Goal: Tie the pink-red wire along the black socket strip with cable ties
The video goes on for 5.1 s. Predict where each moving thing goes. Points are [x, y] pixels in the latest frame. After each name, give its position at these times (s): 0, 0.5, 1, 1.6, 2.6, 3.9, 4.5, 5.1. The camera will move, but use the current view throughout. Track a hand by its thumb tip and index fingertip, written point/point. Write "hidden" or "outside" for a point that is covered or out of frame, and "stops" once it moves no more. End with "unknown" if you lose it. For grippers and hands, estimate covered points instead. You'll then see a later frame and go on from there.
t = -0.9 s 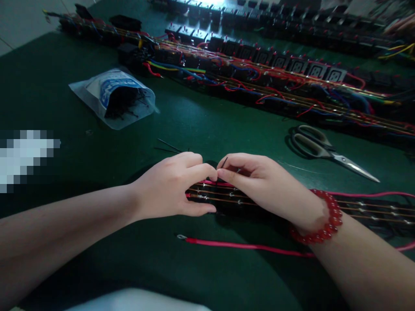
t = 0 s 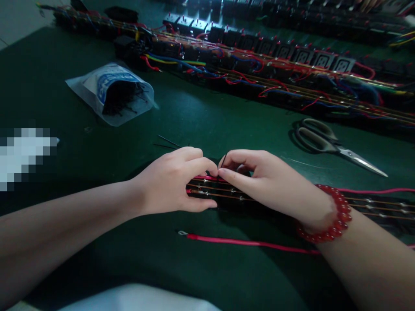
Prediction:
black socket strip with copper rails: [311, 197] [310, 198] [309, 197] [307, 197] [310, 198] [341, 203] stops
pink-red wire: [350, 191] [349, 192] [347, 191] [345, 190] [349, 192] [385, 194] [387, 194] [380, 192]
black cable tie: [222, 163] [221, 161] [221, 163] [220, 165] [221, 163] [227, 171] stops
left hand: [207, 194]/[212, 175] [207, 194]/[213, 175] [208, 195]/[214, 175] [209, 195]/[212, 176] [210, 198]/[211, 176] [211, 200]/[212, 178] [171, 140]/[184, 133] [186, 145]/[194, 142]
right hand: [218, 171]/[218, 178] [219, 169]/[218, 181] [217, 170]/[217, 180] [218, 173]/[219, 180] [220, 173]/[216, 175] [233, 169]/[235, 181] [235, 167]/[237, 182] [236, 169]/[234, 178]

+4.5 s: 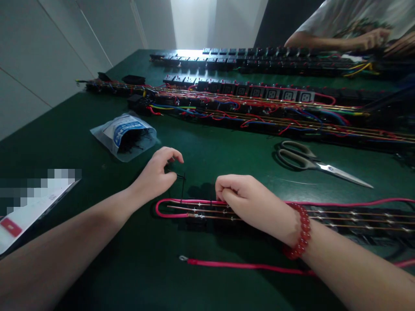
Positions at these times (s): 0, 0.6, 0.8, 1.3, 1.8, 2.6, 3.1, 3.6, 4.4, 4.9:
black socket strip with copper rails: [311, 217] [311, 217] [311, 217] [311, 217] [311, 217] [311, 217] [306, 218] [306, 218] [277, 209] [271, 208]
pink-red wire: [333, 205] [329, 204] [328, 203] [327, 204] [325, 204] [319, 204] [317, 204] [316, 202] [301, 202] [298, 203]
black cable tie: [216, 194] [216, 193] [215, 193] [215, 193] [207, 194] [210, 191] [217, 179] [218, 185] stops
left hand: [170, 170]/[180, 163] [183, 173]/[190, 169] [184, 169]/[191, 170] [180, 165]/[185, 161] [192, 189]/[198, 191] [196, 195]/[200, 191] [198, 209]/[202, 203] [208, 221]/[209, 201] [189, 200]/[198, 193] [202, 205]/[204, 189]
right hand: [223, 189]/[226, 203] [224, 191]/[223, 199] [224, 191]/[223, 199] [224, 190]/[222, 199] [209, 198]/[206, 195] [213, 190]/[210, 194] [222, 173]/[221, 175] [218, 182]/[220, 186] [220, 186]/[219, 189] [220, 182]/[222, 186]

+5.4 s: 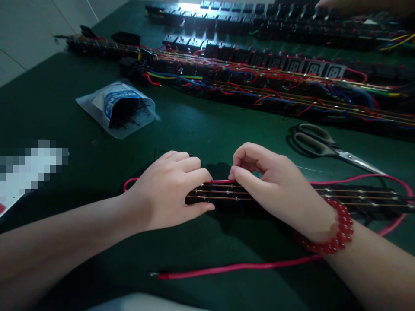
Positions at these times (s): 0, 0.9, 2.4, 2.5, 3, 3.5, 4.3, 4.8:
black socket strip with copper rails: [272, 195] [272, 196] [255, 199] [255, 199] [255, 199] [262, 197] [262, 197] [255, 190]
pink-red wire: [321, 183] [265, 182] [315, 184] [315, 184] [315, 184] [323, 184] [324, 185] [315, 184]
black cable tie: [232, 169] [246, 166] [215, 170] [216, 169] [219, 170] [237, 161] [236, 166] [217, 194]
left hand: [207, 198]/[207, 183] [207, 199]/[217, 180] [206, 199]/[210, 181] stops
right hand: [233, 166]/[236, 172] [242, 165]/[246, 170] [222, 172]/[222, 174] [223, 171]/[223, 173] [224, 169]/[224, 170] [230, 159]/[234, 160] [229, 165]/[235, 164] [222, 191]/[225, 197]

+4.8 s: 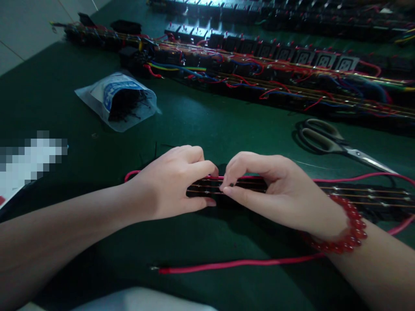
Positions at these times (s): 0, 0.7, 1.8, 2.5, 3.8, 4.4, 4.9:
black socket strip with copper rails: [259, 187] [255, 192] [255, 197] [255, 193] [255, 187] stops
pink-red wire: [326, 181] [325, 181] [323, 180] [325, 179] [335, 180] [339, 181] [341, 182]
black cable tie: [221, 189] [218, 190] [219, 193] [219, 189] [217, 182] stops
left hand: [208, 193]/[211, 178] [206, 193]/[204, 181] [207, 193]/[203, 182] [208, 196]/[211, 179] [209, 198]/[212, 183] stops
right hand: [226, 187]/[229, 192] [227, 189]/[226, 199] [226, 192]/[226, 206] [227, 190]/[225, 197] [226, 180]/[223, 182] stops

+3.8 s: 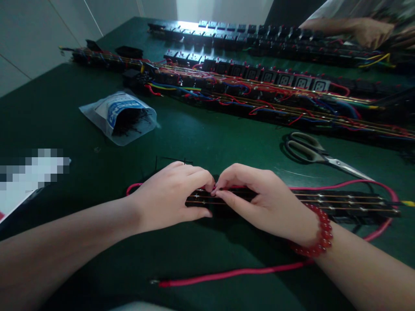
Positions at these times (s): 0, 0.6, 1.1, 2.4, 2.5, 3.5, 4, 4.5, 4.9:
black socket strip with copper rails: [248, 196] [249, 195] [248, 196] [246, 204] [246, 204] [247, 205] [246, 206] stops
black cable tie: [213, 192] [214, 190] [214, 192] [217, 180] stops
left hand: [206, 207]/[208, 193] [206, 208]/[207, 194] [207, 207]/[208, 195] [207, 207]/[209, 194] [207, 208]/[210, 194] [207, 208]/[210, 195] [207, 208]/[211, 194] [208, 208]/[211, 194] [207, 205]/[215, 178]
right hand: [221, 190]/[218, 192] [221, 191]/[218, 191] [221, 191]/[219, 193] [222, 178]/[223, 179] [222, 178]/[222, 178] [220, 181]/[219, 180] [219, 181]/[218, 182] stops

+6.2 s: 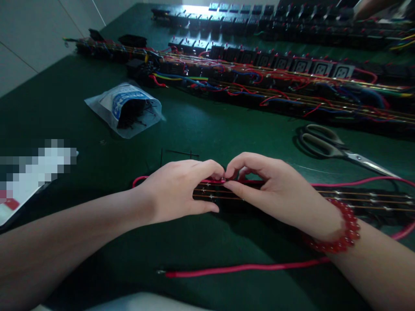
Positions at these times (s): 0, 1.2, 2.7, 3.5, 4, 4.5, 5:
black socket strip with copper rails: [250, 204] [250, 204] [253, 199] [254, 199] [256, 198] [259, 198] [255, 199]
black cable tie: [224, 179] [228, 183] [225, 175] [227, 177] [229, 175] [231, 174] [222, 179]
right hand: [229, 180]/[228, 180] [231, 181]/[226, 182] [230, 173]/[228, 177] [234, 171]/[229, 177] [233, 167]/[233, 172] [235, 164]/[236, 170] [229, 174]/[226, 177]

